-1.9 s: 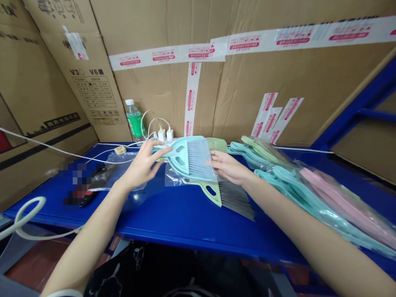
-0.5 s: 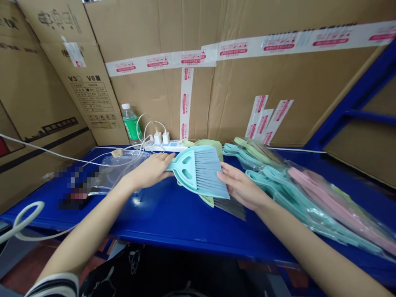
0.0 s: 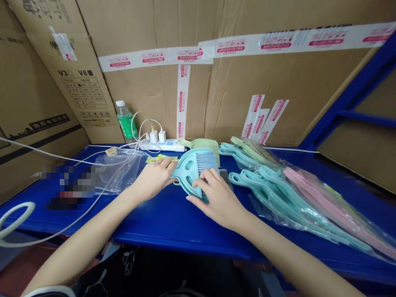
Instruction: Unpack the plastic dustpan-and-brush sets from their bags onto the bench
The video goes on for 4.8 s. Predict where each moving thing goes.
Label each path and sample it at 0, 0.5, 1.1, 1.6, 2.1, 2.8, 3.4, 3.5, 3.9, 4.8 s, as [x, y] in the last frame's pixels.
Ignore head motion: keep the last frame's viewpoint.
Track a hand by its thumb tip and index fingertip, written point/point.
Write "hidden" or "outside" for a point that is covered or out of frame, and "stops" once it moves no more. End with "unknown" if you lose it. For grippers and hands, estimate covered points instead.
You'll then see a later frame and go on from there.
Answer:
light blue hand brush: [196, 169] [210, 173] [207, 184] [207, 184] [206, 195] stops
light blue dustpan: [194, 171] [186, 147] [203, 145] [210, 151] [207, 151] stops
pink hand brush: [323, 196] [323, 196] [323, 196] [323, 196] [334, 201] [288, 176] [160, 144] [150, 141] [138, 138] [174, 168]
pink dustpan: [323, 203] [323, 203] [323, 203] [323, 203] [333, 206] [291, 182] [162, 146] [152, 144] [140, 142] [174, 171]
clear plastic bag: [337, 203] [337, 203] [337, 203] [337, 203] [350, 207] [302, 185] [164, 149] [156, 147] [144, 143] [165, 177]
yellow-green paper label: [337, 196] [337, 196] [337, 196] [337, 196] [337, 196] [323, 175] [221, 157] [212, 158] [168, 158] hidden
left hand: [174, 178]/[174, 167] [167, 156]/[164, 146] [186, 139]/[190, 137] [188, 142]/[193, 142] [317, 187]/[322, 172] [261, 167]/[267, 162] [140, 158]/[148, 146] [131, 155]/[138, 144] [124, 155]/[129, 144] [147, 171]/[159, 163]
right hand: [187, 196]/[192, 192] [200, 184]/[204, 189] [189, 202]/[194, 196] [195, 204]/[193, 193] [370, 196]/[367, 193] [312, 183]/[312, 174] [227, 155]/[213, 156] [218, 155]/[203, 158] [180, 156]/[170, 158] [188, 169]/[187, 167]

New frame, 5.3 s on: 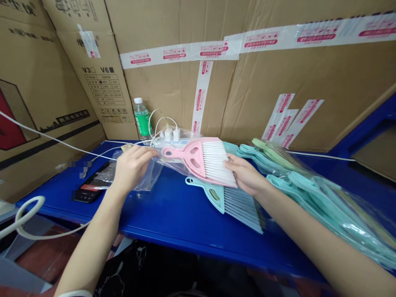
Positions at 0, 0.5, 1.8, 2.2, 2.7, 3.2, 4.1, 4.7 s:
pink hand brush: [202, 158] [204, 157] [206, 164] [219, 165] [222, 181] [224, 183] [225, 180] [231, 180]
pink dustpan: [203, 161] [205, 161] [203, 167] [186, 147] [207, 136] [227, 148] [230, 154] [234, 153]
clear plastic bag: [170, 148] [140, 162] [136, 161] stops
left hand: [150, 155]/[160, 157] [118, 162]/[125, 168] [189, 178]/[197, 164] [163, 157]/[164, 141] [186, 137]/[191, 126] [207, 141]/[220, 135] [206, 151]/[216, 153] [209, 152]/[217, 152]
right hand: [218, 162]/[215, 156] [219, 160]/[217, 153] [194, 192]/[201, 190] [206, 177]/[211, 177] [208, 193]/[210, 181] [197, 203]/[198, 175] [208, 199]/[203, 174] [210, 199]/[209, 171]

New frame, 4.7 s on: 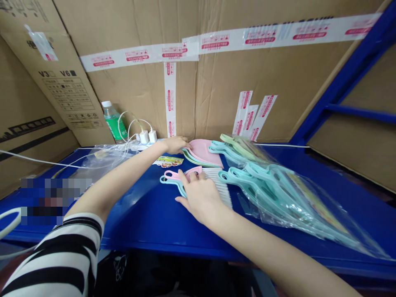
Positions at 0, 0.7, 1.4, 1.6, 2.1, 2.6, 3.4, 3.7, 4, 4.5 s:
pink hand brush: [200, 178] [202, 179] [203, 188] [198, 193] stops
light blue hand brush: [286, 183] [286, 183] [277, 173] [232, 158] [166, 160] [130, 147] [119, 140] [148, 151] [167, 162] [170, 166]
light blue dustpan: [286, 189] [286, 189] [277, 178] [232, 163] [168, 163] [134, 149] [123, 144] [151, 153] [168, 165] [172, 168]
clear plastic bag: [309, 196] [309, 196] [293, 183] [244, 164] [163, 169] [128, 155] [114, 147] [142, 160] [156, 173] [156, 177]
yellow-green paper label: [322, 204] [322, 204] [308, 184] [256, 162] [174, 158] [168, 153] [128, 163] stops
left hand: [182, 152]/[190, 152] [194, 138]/[203, 141] [249, 163]/[264, 166] [206, 151]/[220, 148] [135, 164]/[151, 158] [102, 157]/[117, 148] [95, 155]/[110, 144] [115, 162]/[129, 153] [131, 169]/[145, 160] [139, 170]/[144, 153]
right hand: [178, 199]/[178, 171] [173, 201]/[179, 169] [158, 208]/[156, 191] [148, 226]/[142, 223] [186, 165]/[184, 162] [196, 152]/[184, 150] [174, 147]/[166, 145] [168, 149]/[164, 147] [174, 163]/[174, 156] [177, 168]/[178, 158]

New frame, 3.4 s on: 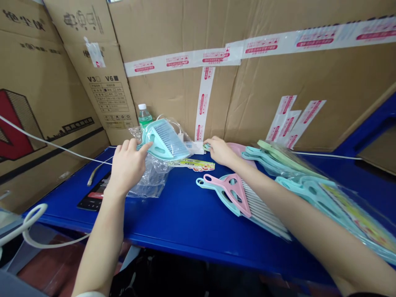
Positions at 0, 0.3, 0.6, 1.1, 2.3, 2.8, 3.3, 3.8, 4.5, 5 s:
light blue hand brush: [160, 139] [184, 152] [205, 164] [214, 168] [223, 162] [216, 170] [218, 168] [236, 181] [246, 184] [247, 184]
light blue dustpan: [161, 143] [186, 154] [208, 166] [221, 171] [232, 165] [224, 173] [226, 169] [209, 136] [250, 146] [246, 144]
clear plastic bag: [162, 145] [186, 160] [205, 174] [213, 178] [144, 163] [172, 154] stops
left hand: [143, 152]/[154, 143] [162, 160]/[172, 152] [179, 168]/[190, 160] [188, 170]/[195, 153] [109, 161]/[121, 163] [195, 179]/[194, 165] [196, 179]/[195, 168] [181, 146]/[176, 132] [216, 140]/[217, 140] [214, 137]/[217, 137]
right hand: [210, 148]/[200, 146] [209, 151]/[203, 148] [219, 165]/[218, 158] [228, 171]/[223, 160] [238, 163]/[230, 152] [232, 168]/[221, 153] [211, 192]/[215, 188] [223, 194]/[223, 190] [226, 200]/[227, 183] [223, 201]/[225, 175]

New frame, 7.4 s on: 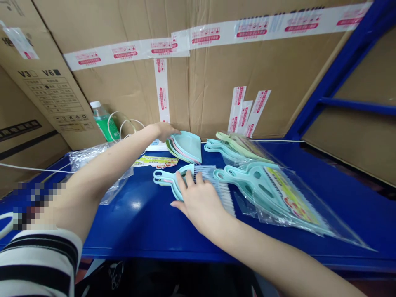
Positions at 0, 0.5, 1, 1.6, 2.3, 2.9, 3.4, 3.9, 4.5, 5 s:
light blue hand brush: [194, 179] [196, 180] [199, 180] [201, 180] [190, 196] stops
light blue hand brush: [233, 151] [233, 151] [233, 151] [245, 149] [198, 146] [156, 167] [159, 171] [158, 173] [119, 134] [104, 132]
light blue dustpan: [234, 155] [234, 155] [234, 155] [246, 153] [199, 149] [157, 171] [159, 175] [160, 176] [120, 137] [107, 135]
clear plastic bag: [241, 154] [241, 154] [241, 154] [252, 154] [205, 153] [159, 178] [161, 181] [161, 182] [125, 138] [112, 134]
yellow-green paper label: hidden hidden hidden hidden [214, 139] [164, 168] [166, 173] [164, 174] [172, 156] [148, 162]
left hand: [162, 140]/[181, 133] [189, 149]/[202, 134] [209, 158]/[218, 126] [227, 146]/[232, 137] [181, 159]/[194, 151] [131, 174]/[147, 164] [135, 176]/[150, 167] [138, 176]/[152, 167] [102, 151]/[113, 139] [97, 149]/[107, 137]
right hand: [173, 203]/[176, 173] [177, 206]/[177, 174] [170, 211]/[177, 174] [165, 215]/[176, 176] [197, 161]/[187, 160] [177, 169]/[179, 168] [177, 166]/[174, 163] [175, 169]/[176, 172] [180, 151]/[179, 154] [160, 161]/[158, 161]

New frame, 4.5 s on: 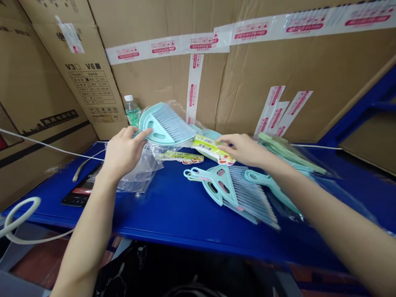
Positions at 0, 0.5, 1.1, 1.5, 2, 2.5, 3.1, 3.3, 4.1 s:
light blue hand brush: [163, 125] [148, 122] [159, 131] [158, 131] [157, 131] [171, 139] [202, 156] [202, 154] [208, 149]
light blue dustpan: [164, 129] [150, 126] [161, 134] [160, 134] [160, 135] [172, 142] [203, 160] [203, 157] [209, 151]
clear plastic bag: [169, 130] [156, 126] [165, 135] [165, 135] [164, 135] [176, 146] [198, 163] [194, 160] [139, 153]
yellow-green paper label: [213, 150] [178, 156] [180, 158] [175, 157] [168, 156] [175, 156] stops
left hand: [145, 141]/[153, 130] [140, 139]/[146, 128] [143, 145]/[152, 135] [142, 145]/[151, 135] [143, 145]/[151, 135] [153, 149]/[161, 141] [178, 163]/[190, 156] [178, 166]/[191, 167] [124, 156]/[125, 157]
right hand: [216, 147]/[213, 149] [188, 156]/[185, 155] [193, 154]/[191, 158] unknown

